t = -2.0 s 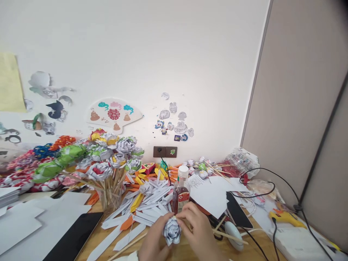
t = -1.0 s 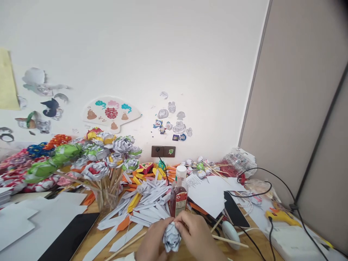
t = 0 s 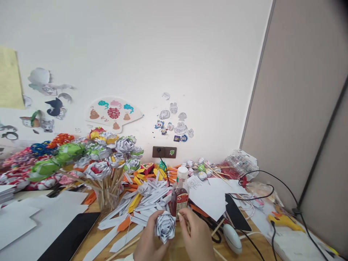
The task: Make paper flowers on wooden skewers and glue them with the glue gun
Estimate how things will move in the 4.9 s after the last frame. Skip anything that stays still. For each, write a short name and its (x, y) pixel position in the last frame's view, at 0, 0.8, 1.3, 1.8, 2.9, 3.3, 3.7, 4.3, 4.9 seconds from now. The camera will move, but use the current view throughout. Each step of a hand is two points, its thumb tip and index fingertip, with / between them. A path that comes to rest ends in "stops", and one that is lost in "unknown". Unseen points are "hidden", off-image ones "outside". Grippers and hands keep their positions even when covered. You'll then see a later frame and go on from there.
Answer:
white paper rose: (165, 226) (171, 236) (172, 244) (173, 231) (169, 226) (169, 226) (167, 221) (169, 225) (169, 225)
wooden skewer: (215, 250) (210, 225) (209, 225) (215, 238) (216, 253) (215, 252) (214, 250) (213, 248) (215, 252)
left hand: (164, 234)/(162, 212) (168, 249)/(175, 218) (170, 257)/(180, 227) (176, 245)/(173, 215) (168, 238)/(167, 212) (169, 240)/(168, 214) (168, 233)/(164, 210) (166, 236)/(167, 212) (166, 236)/(167, 212)
right hand: (181, 216)/(177, 217) (178, 223)/(173, 223) (173, 232)/(173, 233) (182, 214)/(179, 221) (179, 218)/(174, 221) (180, 218)/(176, 224) (184, 212)/(179, 212) (180, 218)/(178, 224) (181, 218)/(176, 223)

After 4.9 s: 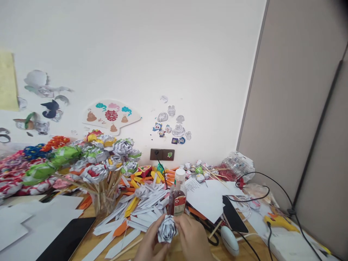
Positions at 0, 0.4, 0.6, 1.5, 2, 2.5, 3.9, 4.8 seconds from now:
left hand: (164, 240)/(165, 216) (165, 239)/(164, 216) (166, 239)/(162, 219) (167, 242)/(163, 216) (170, 244)/(164, 218) (171, 245)/(163, 217) (166, 248)/(164, 219) (166, 245)/(165, 219)
right hand: (179, 221)/(174, 227) (178, 220)/(173, 215) (182, 218)/(178, 217) (175, 228)/(170, 226) (178, 228)/(171, 222) (182, 220)/(176, 218) (175, 224)/(171, 225) (175, 228)/(170, 232)

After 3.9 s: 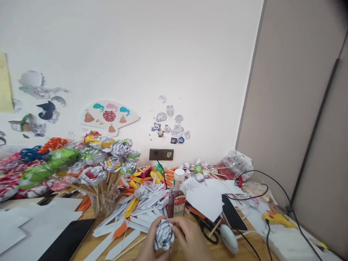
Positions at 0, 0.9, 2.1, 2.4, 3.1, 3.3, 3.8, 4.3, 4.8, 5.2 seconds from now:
wooden skewer: hidden (213, 259) (212, 260) (212, 260) (210, 248) (209, 247) (209, 247) (209, 248) (207, 251) (209, 246)
left hand: (165, 248)/(164, 219) (165, 246)/(164, 220) (162, 245)/(164, 220) (160, 249)/(164, 221) (163, 244)/(163, 220) (164, 243)/(163, 221) (163, 243)/(164, 220) (162, 247)/(165, 221) (160, 240)/(159, 217) (163, 242)/(159, 216)
right hand: (175, 225)/(171, 226) (175, 229)/(170, 232) (174, 228)/(172, 233) (173, 231)/(171, 234) (175, 229)/(171, 232) (175, 228)/(171, 234) (176, 228)/(171, 229) (178, 228)/(171, 229) (173, 232)/(167, 222) (176, 229)/(171, 218)

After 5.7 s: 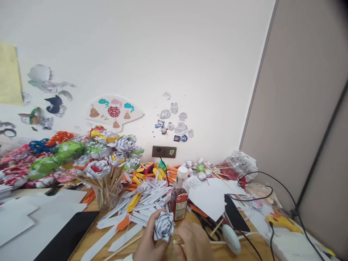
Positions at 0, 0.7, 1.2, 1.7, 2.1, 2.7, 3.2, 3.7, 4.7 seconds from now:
white paper rose: (164, 225) (167, 234) (167, 234) (167, 235) (167, 237) (167, 233) (164, 225) (165, 227) (163, 225)
wooden skewer: (210, 242) (208, 228) (208, 228) (207, 228) (208, 229) (209, 229) (204, 229) (207, 229) (206, 231)
left hand: (165, 240)/(165, 213) (162, 255)/(170, 217) (163, 254)/(170, 219) (168, 250)/(171, 220) (170, 250)/(173, 221) (169, 245)/(170, 218) (163, 241)/(165, 213) (166, 244)/(165, 213) (171, 239)/(165, 212)
right hand: (178, 245)/(173, 233) (174, 233)/(174, 235) (175, 232)/(173, 235) (176, 230)/(174, 235) (175, 228)/(174, 232) (178, 236)/(176, 223) (175, 234)/(172, 233) (179, 229)/(171, 222) (174, 236)/(169, 233)

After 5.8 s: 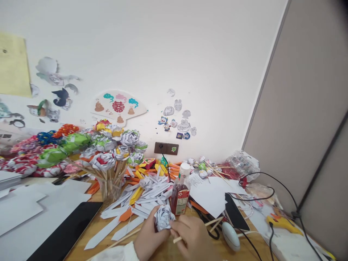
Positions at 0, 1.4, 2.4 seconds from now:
right hand: (175, 230)/(169, 227) (175, 234)/(167, 219) (179, 231)/(170, 215)

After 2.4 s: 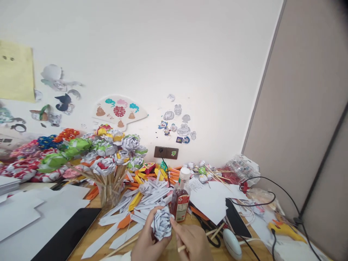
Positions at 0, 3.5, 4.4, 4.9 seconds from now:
white paper rose: (162, 223) (140, 203) (127, 197) (135, 196)
wooden skewer: (207, 234) (189, 230) hidden hidden
left hand: (167, 232)/(162, 208) (145, 199)/(143, 211) (126, 195)/(129, 195) (140, 198)/(134, 190)
right hand: (179, 238)/(170, 221) (162, 233)/(153, 226) (145, 170)/(147, 167) (150, 164)/(151, 162)

